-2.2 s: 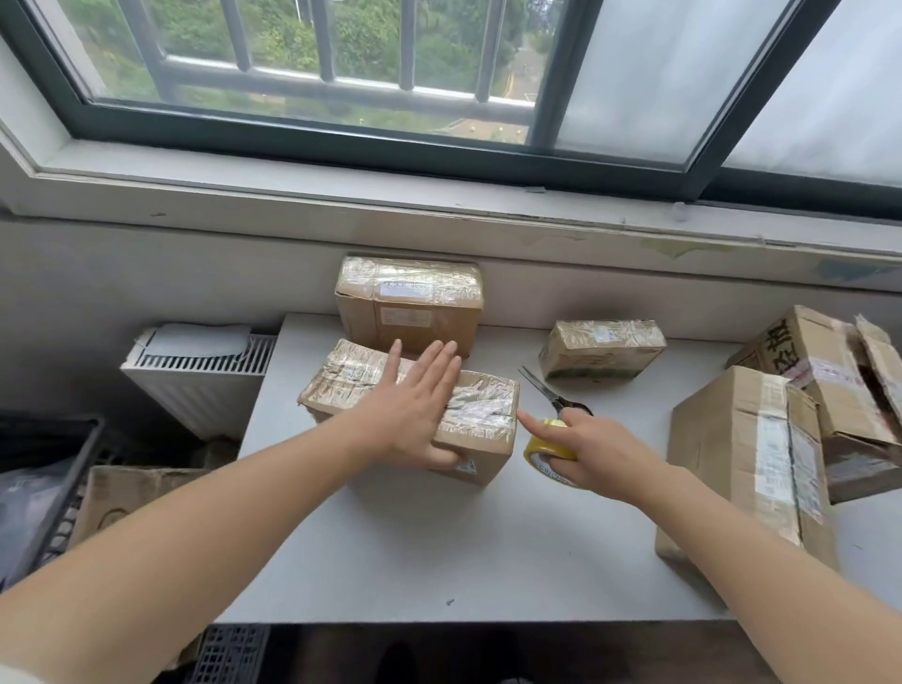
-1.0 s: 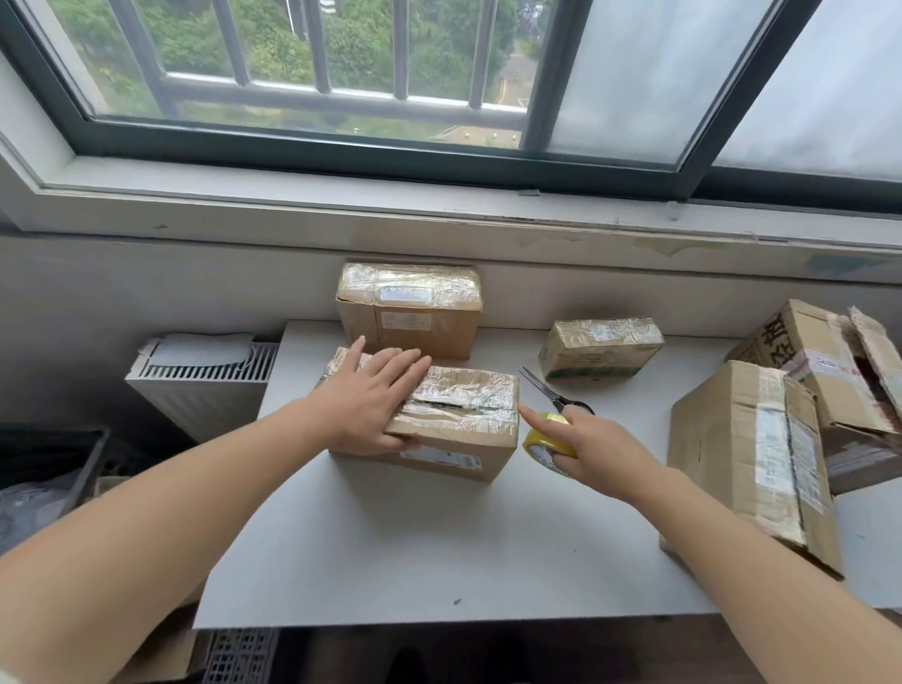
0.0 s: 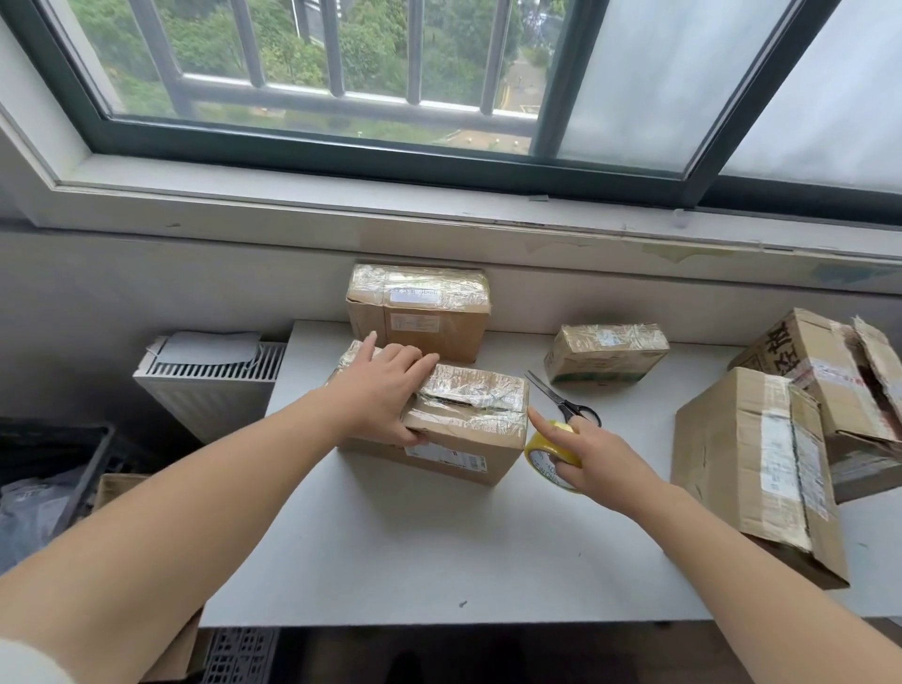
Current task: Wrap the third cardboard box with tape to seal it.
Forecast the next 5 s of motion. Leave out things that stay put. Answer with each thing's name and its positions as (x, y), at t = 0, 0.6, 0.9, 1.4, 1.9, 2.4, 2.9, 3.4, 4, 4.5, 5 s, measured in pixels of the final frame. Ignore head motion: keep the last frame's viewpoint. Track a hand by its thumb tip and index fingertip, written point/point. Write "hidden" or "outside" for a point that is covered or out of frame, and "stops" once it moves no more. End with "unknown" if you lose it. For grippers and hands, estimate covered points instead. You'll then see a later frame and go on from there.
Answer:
cardboard box with red print: (427, 417) (425, 417) (423, 415) (422, 417) (416, 409) (510, 389) (452, 387) (441, 379) (440, 377) (503, 416) (433, 415)
yellow tape roll: (554, 454) (547, 457) (549, 458) (550, 457) (539, 467) (603, 342) (584, 316) (548, 358) (539, 363) (482, 346) (576, 372)
left hand: (426, 442)/(433, 353) (426, 434)/(429, 357) (418, 433)/(436, 395) (410, 429)/(426, 406) (470, 464)/(499, 376) (535, 391)/(539, 314) (411, 408)/(393, 316) (396, 392)/(382, 307) (511, 388)/(541, 300) (462, 414)/(463, 332) (356, 453)/(362, 359)
right hand: (549, 451)/(534, 399) (543, 455)/(533, 402) (545, 454)/(533, 402) (550, 452)/(534, 401) (535, 464)/(519, 411) (607, 352)/(613, 284) (583, 317)/(532, 272) (547, 367)/(520, 325) (538, 363)/(520, 328) (489, 363)/(456, 306) (577, 379)/(539, 344)

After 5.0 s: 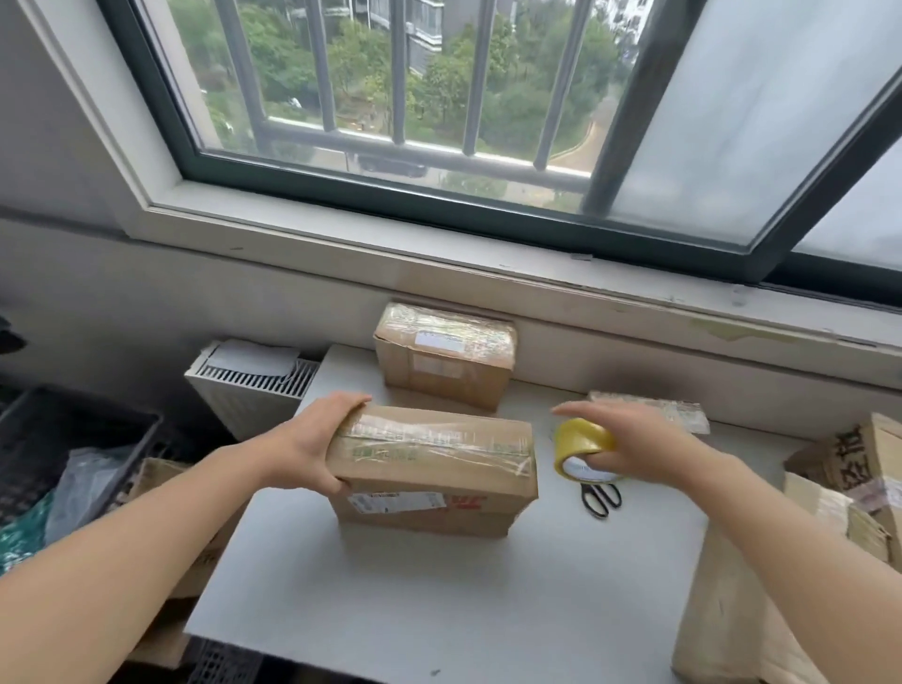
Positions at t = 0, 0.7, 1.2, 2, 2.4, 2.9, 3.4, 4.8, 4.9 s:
cardboard box with red print: (433, 468) (430, 471) (427, 449) (482, 472) (471, 460) (480, 464) (481, 460) (506, 504) (504, 508)
yellow tape roll: (588, 451) (558, 481) (562, 481) (578, 416) (646, 476) (579, 495) (571, 494) (469, 480) (466, 477)
left hand: (349, 495)/(373, 400) (440, 507)/(433, 397) (517, 502)/(545, 427) (439, 474)/(446, 378) (423, 467)/(432, 378) (433, 462)/(447, 368) (523, 495)/(557, 412) (448, 500)/(449, 438) (453, 489)/(448, 438)
right hand: (588, 459)/(553, 413) (552, 480)/(562, 461) (556, 481)/(565, 458) (584, 426)/(577, 385) (637, 470)/(650, 447) (569, 487)/(586, 471) (553, 478)/(564, 459) (457, 475)/(420, 451) (454, 475)/(420, 451)

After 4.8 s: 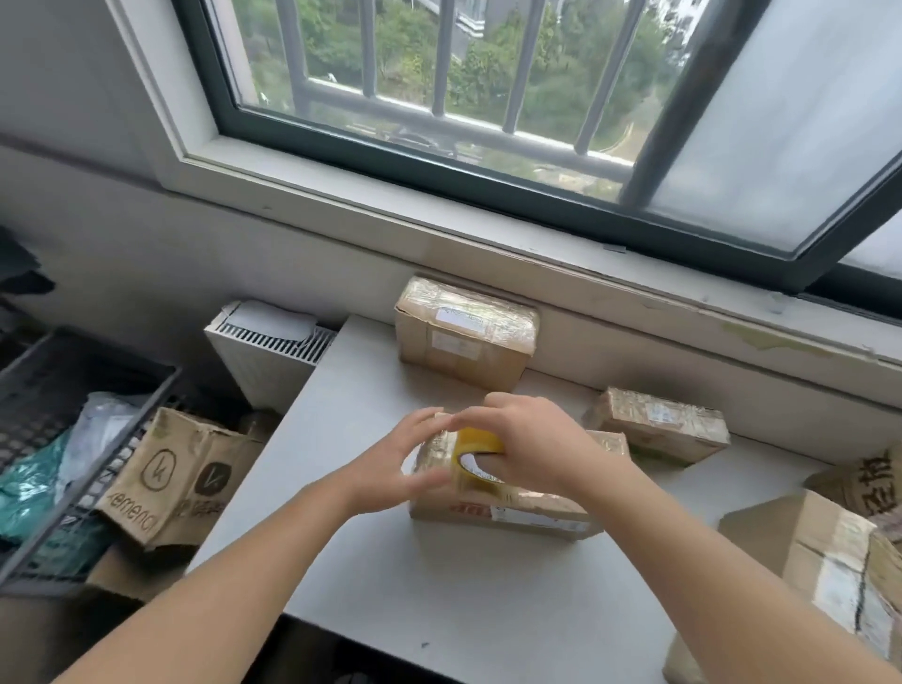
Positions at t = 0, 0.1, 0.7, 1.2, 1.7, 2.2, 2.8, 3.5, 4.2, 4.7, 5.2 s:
cardboard box with red print: (514, 487) (511, 490) (516, 488) (518, 491) (515, 489) (516, 486) (523, 487) (527, 487) (522, 486) (518, 475) (518, 467)
yellow tape roll: (481, 457) (478, 453) (434, 427) (522, 457) (555, 470) (630, 491) (619, 489) (587, 492) (602, 489) (616, 473) (662, 531)
left hand: (456, 476)/(462, 415) (462, 465)/(461, 415) (447, 452)/(448, 434) (448, 467)/(460, 429) (454, 488)/(458, 428) (455, 487)/(459, 427) (454, 486)/(461, 428) (496, 513)/(487, 461) (530, 541)/(543, 465) (558, 528)/(575, 430) (552, 519)/(573, 427)
right hand: (469, 450)/(434, 423) (466, 450)/(433, 423) (416, 421)/(382, 409) (506, 448)/(456, 429) (523, 452)/(473, 431) (618, 474)/(557, 443) (609, 466)/(559, 462) (610, 459)/(600, 474) (593, 472)/(556, 452) (622, 474)/(617, 438) (647, 536)/(669, 508)

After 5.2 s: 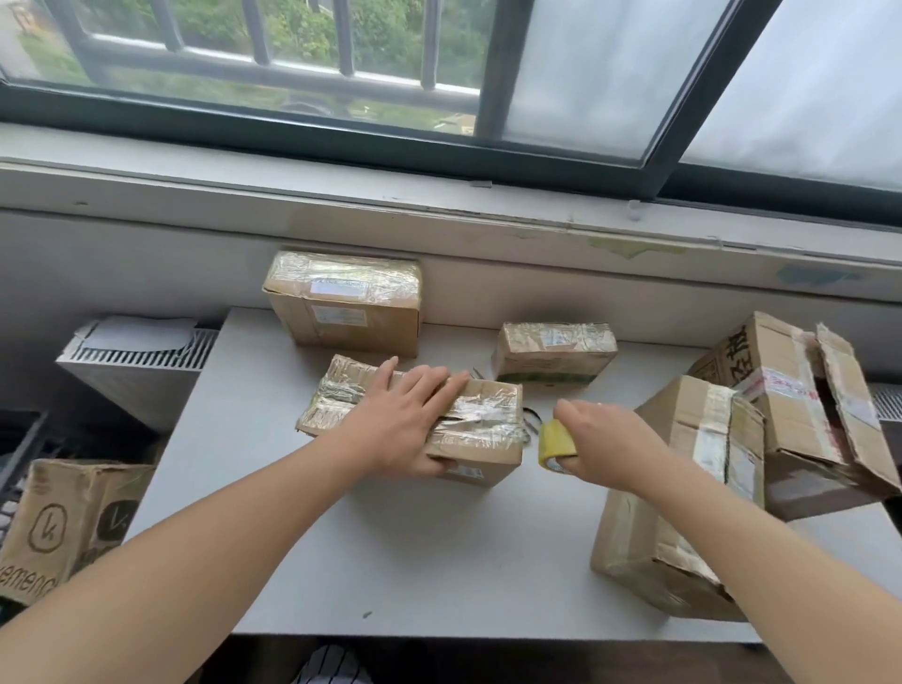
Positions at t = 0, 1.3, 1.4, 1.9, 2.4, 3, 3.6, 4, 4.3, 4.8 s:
cardboard box with red print: (413, 422) (349, 377) (331, 379) (304, 396) (278, 401) (286, 400) stops
yellow tape roll: (560, 446) (463, 458) (441, 465) (362, 505) (317, 529) (344, 503) (338, 511) (336, 521) (321, 524) (312, 539)
black-handled scissors: (530, 422) (530, 422) (530, 422) (530, 422) (530, 422) (507, 408) (486, 430) (458, 472) (443, 495) (405, 486)
left hand: (456, 463)/(462, 369) (428, 447)/(451, 402) (401, 451)/(433, 395) (328, 477)/(297, 430) (290, 492)/(322, 510) (323, 468)/(344, 486) (309, 477)/(309, 499) (313, 477)/(304, 490) (299, 481)/(293, 487) (303, 494)/(290, 490)
right hand: (548, 454)/(563, 423) (455, 481)/(480, 453) (431, 493)/(459, 465) (353, 515)/(378, 512) (305, 533)/(334, 541) (520, 417)/(527, 418) (497, 441)/(509, 444) (479, 490)/(488, 490) (447, 492)/(473, 476) (397, 487)/(433, 457)

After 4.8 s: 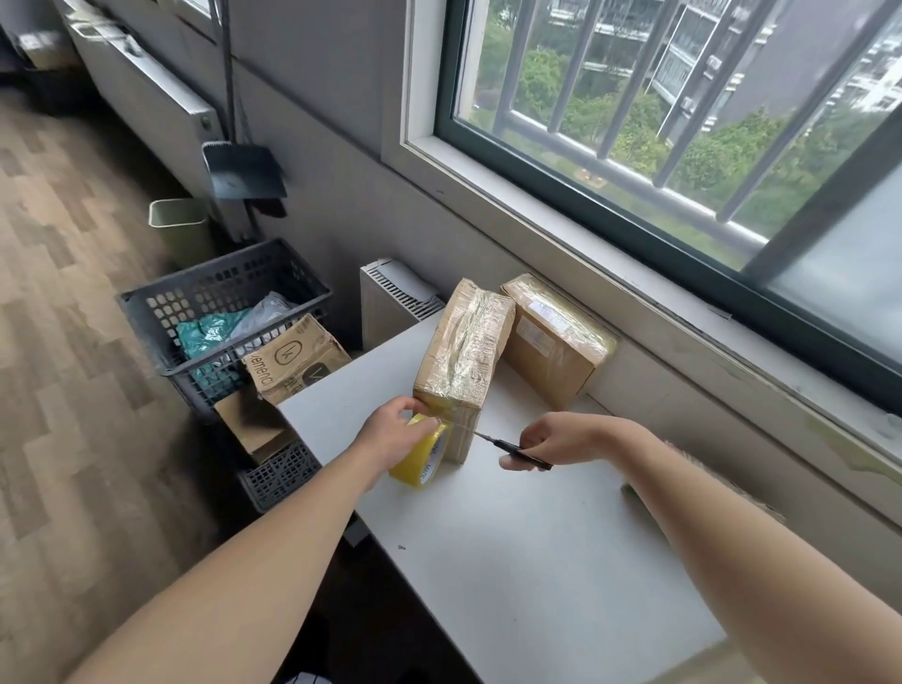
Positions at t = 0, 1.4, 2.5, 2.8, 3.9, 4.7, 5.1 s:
yellow tape roll: (420, 450) (408, 459) (422, 429) (433, 406) (418, 327) stops
black-handled scissors: (510, 448) (476, 419) (526, 495) (519, 481) (424, 302) stops
left hand: (437, 417)/(430, 411) (435, 430)/(436, 426) (448, 386)/(452, 397) (460, 365)/(461, 378) (452, 319)/(440, 308) stops
right hand: (499, 457)/(533, 469) (474, 431)/(503, 444) (524, 536)/(550, 508) (529, 505)/(539, 494) (469, 337)/(497, 309) (449, 330)/(495, 307) (452, 319)/(497, 315)

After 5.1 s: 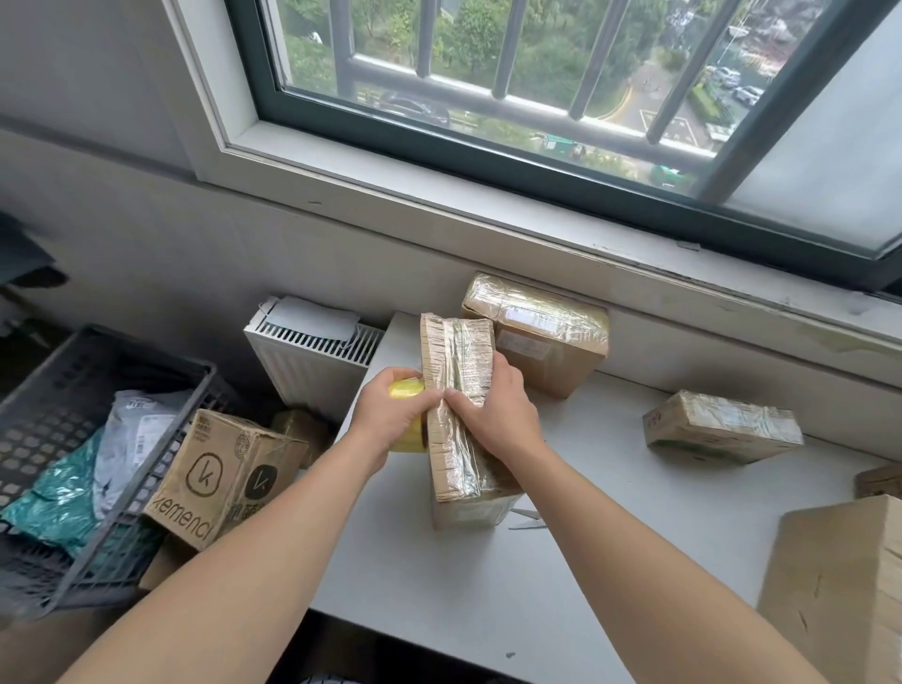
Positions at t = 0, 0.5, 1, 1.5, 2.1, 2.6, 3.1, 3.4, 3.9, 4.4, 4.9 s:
cardboard box with red print: (465, 419) (468, 419) (467, 420) (470, 419) (477, 422) (473, 411) (478, 403) (487, 406) (485, 407) (493, 382) (502, 375)
yellow tape roll: (407, 413) (404, 416) (406, 419) (406, 418) (406, 422) (360, 385) (293, 409) (286, 414) (331, 380) (352, 376) (425, 388)
left hand: (443, 389)/(423, 373) (437, 384)/(419, 376) (440, 387)/(424, 382) (435, 382)/(424, 379) (438, 385)/(424, 381) (379, 336)/(381, 352) (320, 382)/(321, 394) (312, 378)/(316, 384) (355, 348)/(358, 352) (376, 339)/(379, 344) (448, 357)/(456, 358)
right hand: (445, 388)/(484, 352) (465, 394)/(486, 350) (480, 383)/(496, 356) (451, 408)/(479, 359) (448, 410)/(485, 365) (522, 414)/(487, 354) (506, 426)/(462, 384) (499, 435)/(498, 377) (510, 420)/(528, 365) (533, 399)/(534, 351) (511, 404)/(532, 351)

